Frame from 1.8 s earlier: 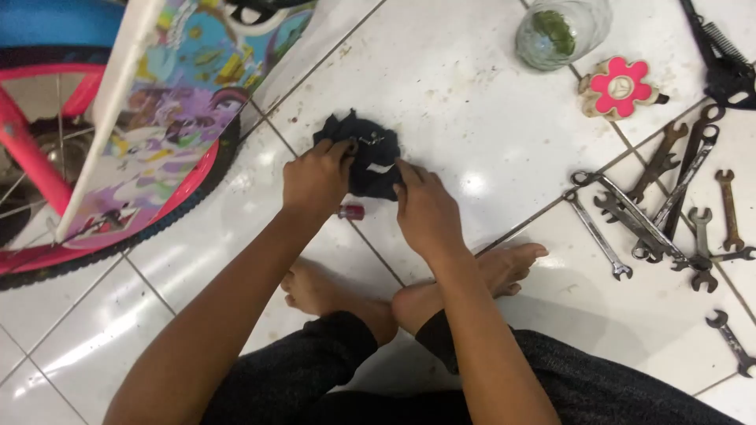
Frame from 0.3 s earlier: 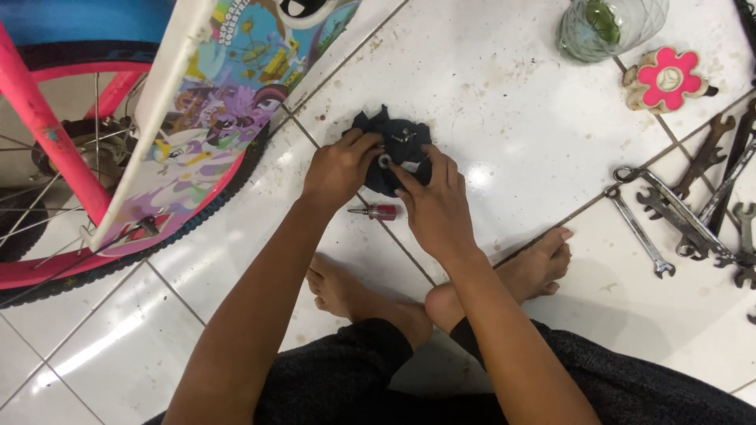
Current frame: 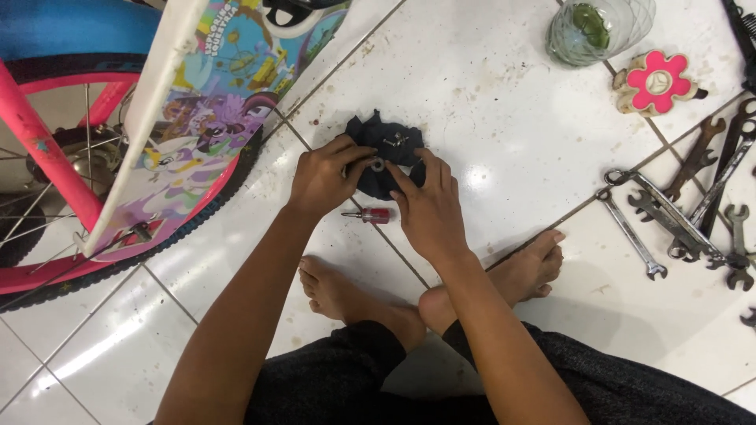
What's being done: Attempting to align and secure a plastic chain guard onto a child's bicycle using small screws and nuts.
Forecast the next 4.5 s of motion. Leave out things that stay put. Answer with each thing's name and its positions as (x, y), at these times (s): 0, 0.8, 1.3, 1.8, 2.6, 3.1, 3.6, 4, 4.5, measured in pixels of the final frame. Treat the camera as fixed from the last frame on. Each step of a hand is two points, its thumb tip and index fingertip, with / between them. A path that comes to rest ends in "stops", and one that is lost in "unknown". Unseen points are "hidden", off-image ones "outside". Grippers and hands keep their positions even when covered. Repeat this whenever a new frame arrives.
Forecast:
clear glass with green liquid: (597, 27) (628, 47) (577, 105) (501, 168) (487, 178) stops
silver metal nut: hidden hidden hidden (470, 175) (470, 175) (470, 175) (477, 176) (484, 177) (493, 179)
silver metal nut: hidden hidden hidden (487, 154) hidden hidden hidden hidden (506, 179)
left hand: (368, 158)/(372, 152) (555, 107)/(584, 70) (532, 129)/(546, 132) (476, 192)/(482, 193) (448, 201)/(471, 200) (450, 201)/(469, 200) (453, 200)/(463, 201) (456, 199)/(465, 200) (464, 191)/(476, 175)
right hand: (395, 190)/(386, 167) (548, 154)/(586, 113) (592, 145)/(595, 132) (507, 177)/(502, 171) (495, 178)/(491, 187) (493, 175)/(489, 187) (487, 177)/(487, 192) (487, 177)/(489, 193) (499, 192)/(509, 180)

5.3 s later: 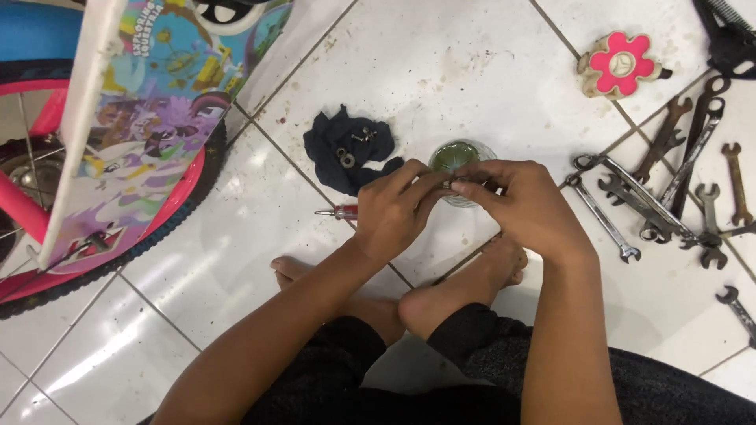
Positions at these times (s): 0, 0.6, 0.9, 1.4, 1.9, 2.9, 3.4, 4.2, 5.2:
silver metal nut: (446, 184) (442, 182) (439, 181) (437, 179) (434, 173) (438, 171) (440, 179) (441, 180) (336, 183)
left hand: (444, 181)/(444, 174) (444, 184)/(440, 178) (444, 185)/(437, 178) (446, 184)/(437, 177) (440, 178)/(433, 171) (442, 172)/(433, 171) (448, 181)/(437, 174) (449, 185)/(440, 178) (327, 188)/(320, 181)
right hand: (465, 188)/(461, 180) (458, 178)/(458, 167) (455, 180)/(457, 170) (469, 174)/(456, 159) (483, 183)/(469, 166) (469, 183)/(459, 155) (472, 179)/(459, 151) (474, 179)/(459, 152) (352, 187)/(341, 188)

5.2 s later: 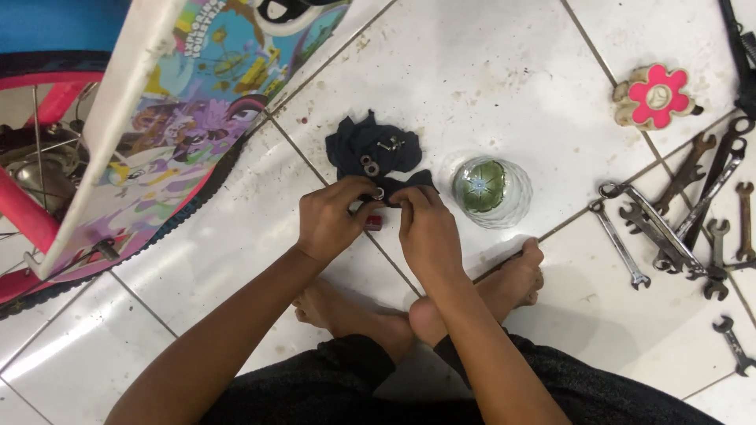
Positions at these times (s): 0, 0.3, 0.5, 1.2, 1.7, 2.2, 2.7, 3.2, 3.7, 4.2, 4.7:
dark metal nut: (366, 161) (366, 161) (366, 161) (366, 161) (366, 161) (366, 161) (366, 161) (385, 165) stops
left hand: (377, 199)/(374, 192) (376, 197)/(373, 195) (369, 192)/(364, 188) (345, 185)/(357, 179) (333, 187)/(353, 182) (332, 248)/(336, 224) (200, 337)/(216, 296) (196, 345)/(213, 302) (200, 331)/(203, 302) (213, 324)/(220, 288) (221, 316)/(230, 280)
right hand: (407, 202)/(393, 201) (402, 198)/(399, 191) (392, 201)/(398, 188) (391, 202)/(382, 195) (396, 203)/(383, 190) (377, 206)/(376, 189) (382, 204)/(375, 182) (369, 188)/(366, 173) (375, 184)/(375, 173) (371, 184)/(369, 174) (375, 180)/(374, 171)

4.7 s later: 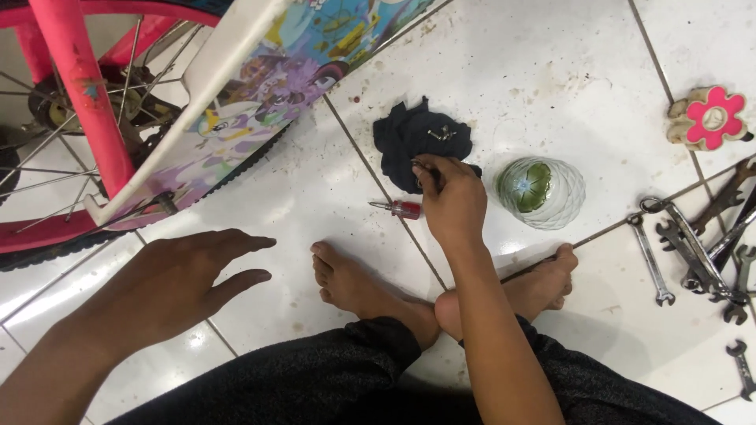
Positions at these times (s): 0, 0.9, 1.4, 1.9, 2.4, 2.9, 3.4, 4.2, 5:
dark metal nut: (416, 163) hidden hidden hidden hidden (417, 160) (356, 181) (168, 227) (166, 214)
left hand: (257, 283)/(266, 250) (262, 283)/(272, 249) (261, 286)/(271, 251) (264, 283)/(273, 248) (265, 283)/(275, 247) (265, 282)/(276, 244) (170, 284)/(175, 258) (11, 264)/outside (35, 266)/outside
right hand: (419, 172)/(419, 163) (423, 170)/(423, 155) (428, 167)/(427, 153) (427, 167)/(422, 158) (432, 166)/(428, 148) (424, 170)/(422, 160) (353, 192)/(349, 180) (87, 278)/(81, 259) (93, 265)/(87, 257)

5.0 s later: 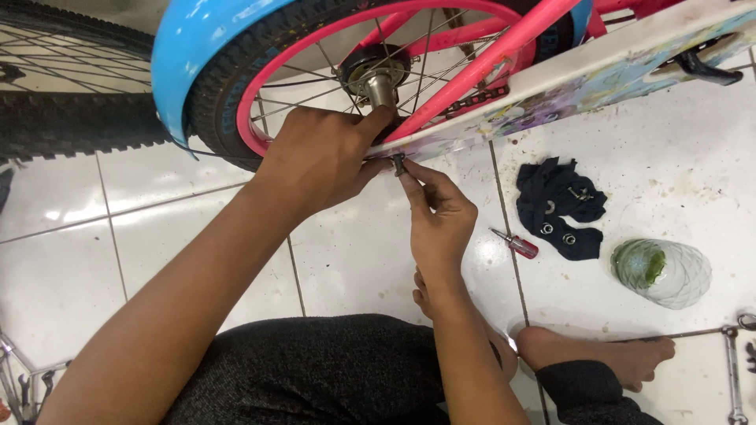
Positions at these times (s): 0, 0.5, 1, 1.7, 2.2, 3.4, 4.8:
right hand: (405, 179)/(405, 172) (395, 175)/(406, 164) (398, 172)/(404, 161) (409, 174)/(410, 160) (408, 175)/(407, 161) (413, 165)/(396, 164) (401, 171)/(399, 167)

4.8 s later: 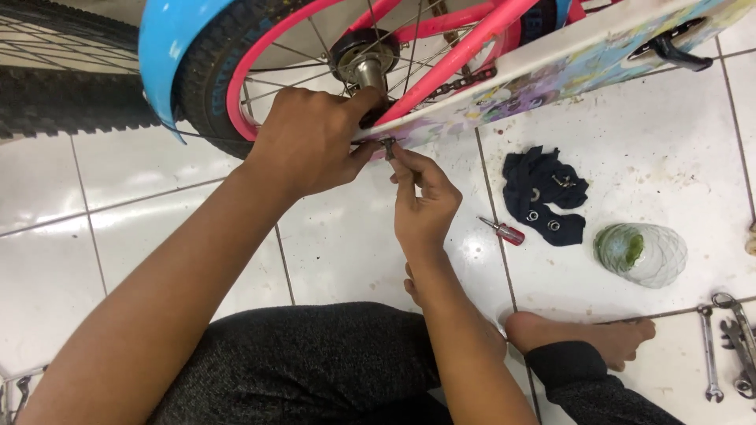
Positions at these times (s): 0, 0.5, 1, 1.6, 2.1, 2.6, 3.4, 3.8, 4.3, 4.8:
dark metal nut: (390, 155) (386, 153) (385, 154) (386, 152) (406, 153) (401, 153) (402, 153) (401, 151) stops
left hand: (359, 148)/(369, 101) (356, 147)/(365, 100) (356, 151)/(363, 106) (363, 143)/(362, 96) (379, 143)/(384, 94) (375, 141)/(376, 94) stops
right hand: (395, 158)/(393, 154) (390, 162)/(389, 147) (399, 156)/(381, 155) (399, 166)/(383, 152) (408, 165)/(410, 151) (403, 165)/(413, 150) (401, 165)/(409, 148) (395, 161)/(408, 152) (391, 158)/(404, 150) (396, 150)/(379, 170)

